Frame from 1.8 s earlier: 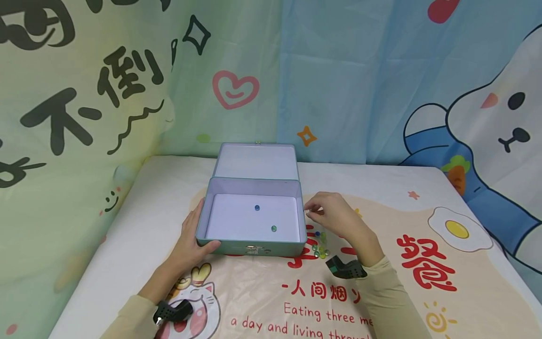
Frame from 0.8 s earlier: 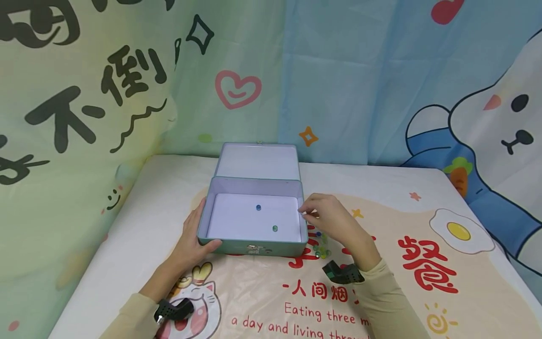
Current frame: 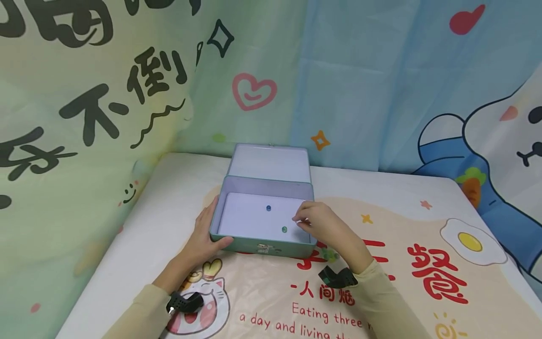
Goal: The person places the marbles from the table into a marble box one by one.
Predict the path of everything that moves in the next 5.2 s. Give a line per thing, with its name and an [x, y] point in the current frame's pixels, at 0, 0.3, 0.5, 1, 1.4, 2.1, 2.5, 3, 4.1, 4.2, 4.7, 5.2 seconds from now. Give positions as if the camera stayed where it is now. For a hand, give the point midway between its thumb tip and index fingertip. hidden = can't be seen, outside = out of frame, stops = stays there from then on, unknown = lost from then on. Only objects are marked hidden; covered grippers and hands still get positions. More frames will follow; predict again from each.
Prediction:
clear glass marble: [295, 221] [293, 221] [292, 225] [287, 226] [277, 215] [271, 205] [270, 205] [273, 210] [273, 211] [273, 211] [281, 210] [281, 210]
right hand: [302, 222] [300, 222] [300, 223] [297, 222] [287, 213] [283, 203] [281, 204] [283, 208] [282, 209] [282, 209] [287, 195] [328, 195]

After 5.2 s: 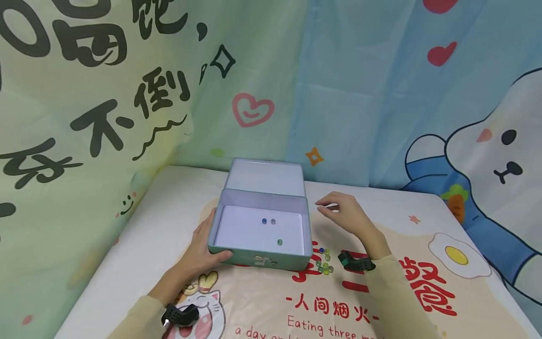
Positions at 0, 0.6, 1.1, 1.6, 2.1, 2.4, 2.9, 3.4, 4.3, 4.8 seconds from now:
yellow-green glass marble: [327, 251] [327, 251] [327, 251] [327, 251] [327, 251] [327, 251] [327, 251] [326, 250] [327, 237] [326, 228]
right hand: [322, 207] [339, 219] [339, 236] [333, 243] [332, 245] [332, 246] [330, 248] [330, 250] [333, 237] [331, 228]

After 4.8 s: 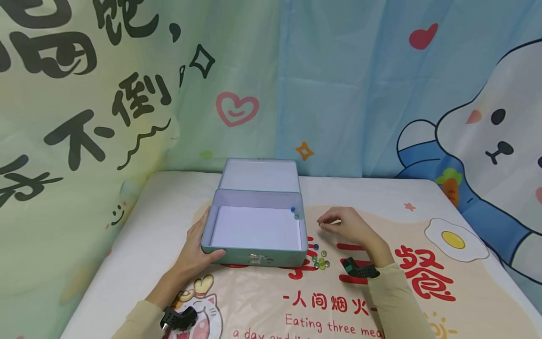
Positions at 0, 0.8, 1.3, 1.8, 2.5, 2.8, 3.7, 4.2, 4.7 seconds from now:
yellow-green glass marble: [319, 223] [316, 222] [316, 220] [314, 217] [298, 205] [284, 205] [270, 197] [260, 203] [254, 214]
right hand: [324, 223] [322, 222] [321, 220] [319, 218] [305, 206] [292, 207] [280, 198] [268, 202] [264, 213]

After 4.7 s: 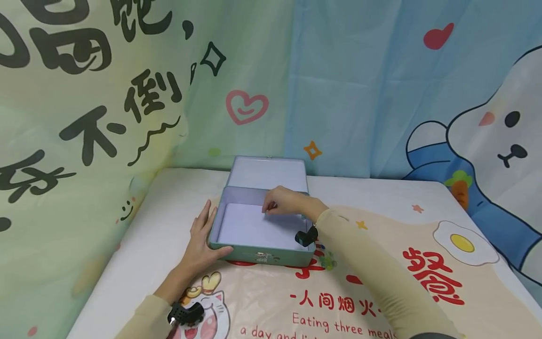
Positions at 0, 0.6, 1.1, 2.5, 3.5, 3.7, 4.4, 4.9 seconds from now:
yellow-green glass marble: [263, 213] [265, 217] [262, 217] [290, 231] stops
right hand: [272, 212] [272, 217] [272, 216] [311, 195] [327, 232] [327, 236] [328, 241] [325, 244]

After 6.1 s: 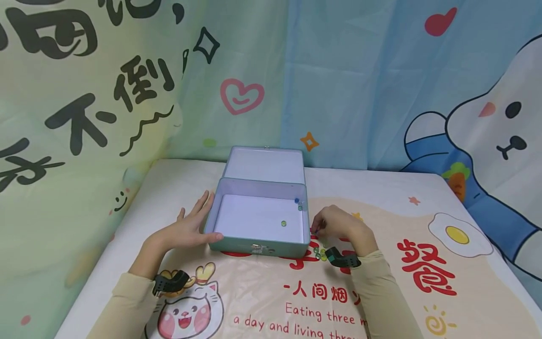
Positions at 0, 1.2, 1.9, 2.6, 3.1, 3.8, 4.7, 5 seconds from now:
dark blue glass marble: [313, 231] [311, 207] [301, 206] [291, 202] [282, 204] [275, 210] [273, 225] [273, 226]
right hand: [320, 231] [317, 207] [308, 207] [297, 204] [288, 205] [281, 210] [282, 223] [281, 225]

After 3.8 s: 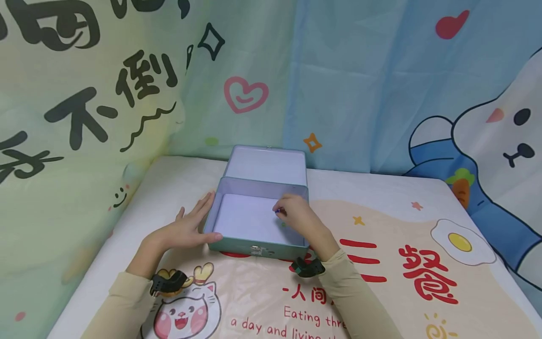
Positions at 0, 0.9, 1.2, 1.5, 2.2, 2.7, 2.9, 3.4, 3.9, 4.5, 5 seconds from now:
dark blue glass marble: [276, 211] [274, 226] [274, 227] [273, 227] [276, 229] stops
right hand: [282, 211] [283, 225] [282, 227] [281, 227] [275, 221] [275, 218] [278, 214] [287, 209] [308, 206] [326, 220] [330, 233]

